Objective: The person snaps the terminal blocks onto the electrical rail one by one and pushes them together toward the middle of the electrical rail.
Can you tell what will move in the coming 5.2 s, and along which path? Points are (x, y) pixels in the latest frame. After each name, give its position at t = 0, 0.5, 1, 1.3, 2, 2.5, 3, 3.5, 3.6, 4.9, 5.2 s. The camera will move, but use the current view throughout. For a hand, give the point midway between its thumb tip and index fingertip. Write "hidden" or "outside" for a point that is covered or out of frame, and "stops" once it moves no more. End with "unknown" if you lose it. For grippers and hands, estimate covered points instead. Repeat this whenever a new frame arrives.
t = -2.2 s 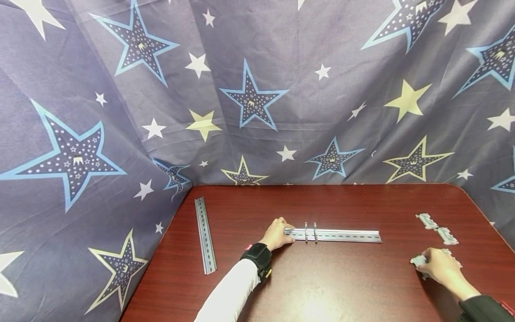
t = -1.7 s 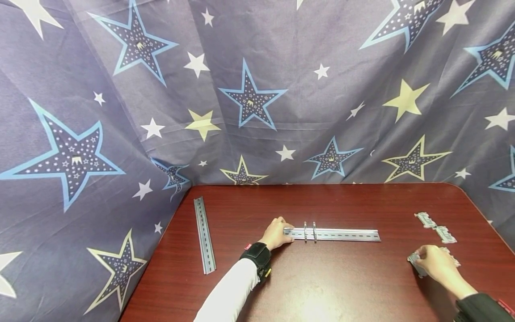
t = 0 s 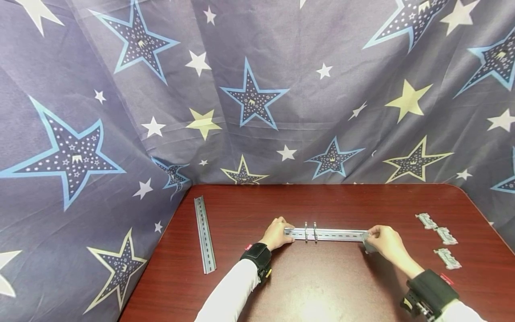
gray terminal block: (368, 242) (355, 235) (344, 231) (339, 232) (333, 233) (330, 233) stops
right hand: (357, 236) (347, 230) (337, 226) (333, 226) (326, 229) (322, 229) (321, 228) (321, 228) (321, 228) (319, 222) (319, 222)

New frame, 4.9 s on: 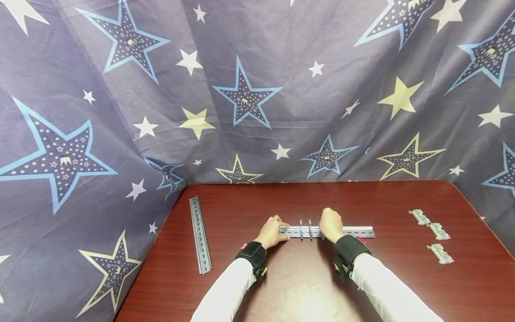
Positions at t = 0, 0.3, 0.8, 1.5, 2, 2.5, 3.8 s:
right hand: (314, 220) (314, 220) (313, 218) (313, 215) (311, 215) (310, 218) (336, 214)

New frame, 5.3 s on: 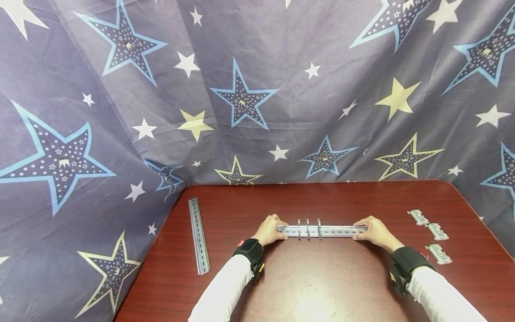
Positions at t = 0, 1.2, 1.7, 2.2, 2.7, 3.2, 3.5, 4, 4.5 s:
left hand: (277, 232) (308, 223) (312, 225) (312, 227) (314, 227) (310, 222) (303, 223) (301, 227) (301, 228)

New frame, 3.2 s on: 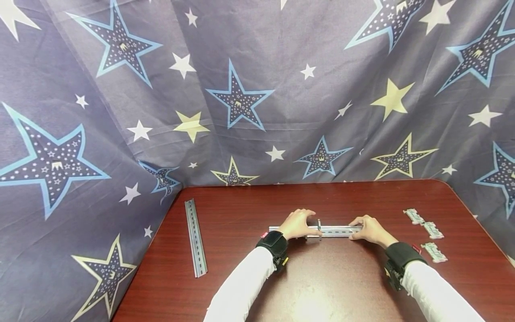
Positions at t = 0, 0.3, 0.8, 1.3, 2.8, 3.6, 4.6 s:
gray terminal block: (305, 229) (305, 229) (305, 229) (306, 229) (316, 229) stops
left hand: (307, 223) (300, 224) (298, 227) (298, 228) (309, 227) (310, 227) (292, 223)

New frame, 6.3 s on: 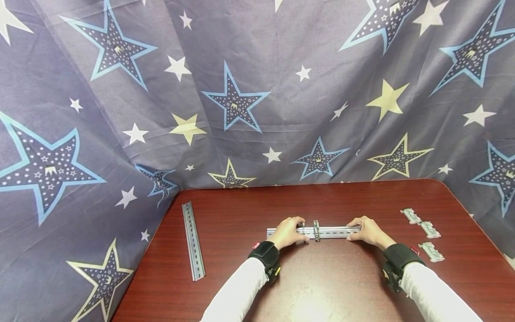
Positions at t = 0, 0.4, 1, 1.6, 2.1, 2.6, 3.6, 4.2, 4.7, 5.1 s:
silver slotted DIN rail: (315, 233) (316, 232) (316, 233) (317, 233) (317, 232) (316, 232) (315, 233) (315, 228) (315, 221) (314, 217)
gray terminal block: (318, 230) (318, 230) (318, 230) (318, 230) (318, 230) (318, 230) (318, 230) (317, 225) (316, 220) (315, 214)
gray terminal block: (315, 230) (315, 230) (315, 230) (315, 230) (315, 230) (315, 230) (315, 230) (315, 225) (315, 220) (314, 214)
gray terminal block: (304, 231) (308, 230) (312, 230) (313, 230) (313, 230) (313, 230) (313, 230) (313, 225) (312, 220) (311, 214)
left hand: (296, 229) (301, 229) (304, 229) (306, 229) (303, 230) (285, 231) (275, 233) (275, 228) (275, 222) (275, 217)
right hand: (336, 233) (336, 233) (336, 233) (336, 233) (336, 233) (336, 233) (336, 232) (335, 227) (334, 221) (333, 217)

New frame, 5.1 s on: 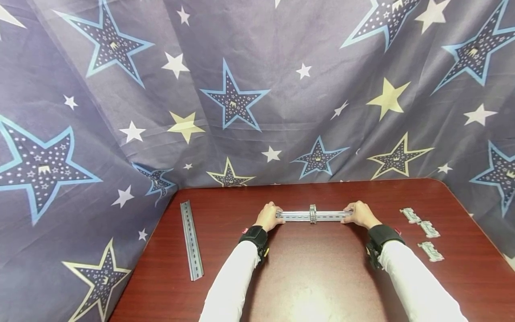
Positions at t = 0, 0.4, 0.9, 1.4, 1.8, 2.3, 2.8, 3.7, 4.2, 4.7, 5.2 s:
left hand: (274, 216) (273, 214) (273, 211) (273, 211) (272, 210) (271, 204) (256, 202) (203, 219) (186, 237) (182, 245) (185, 246)

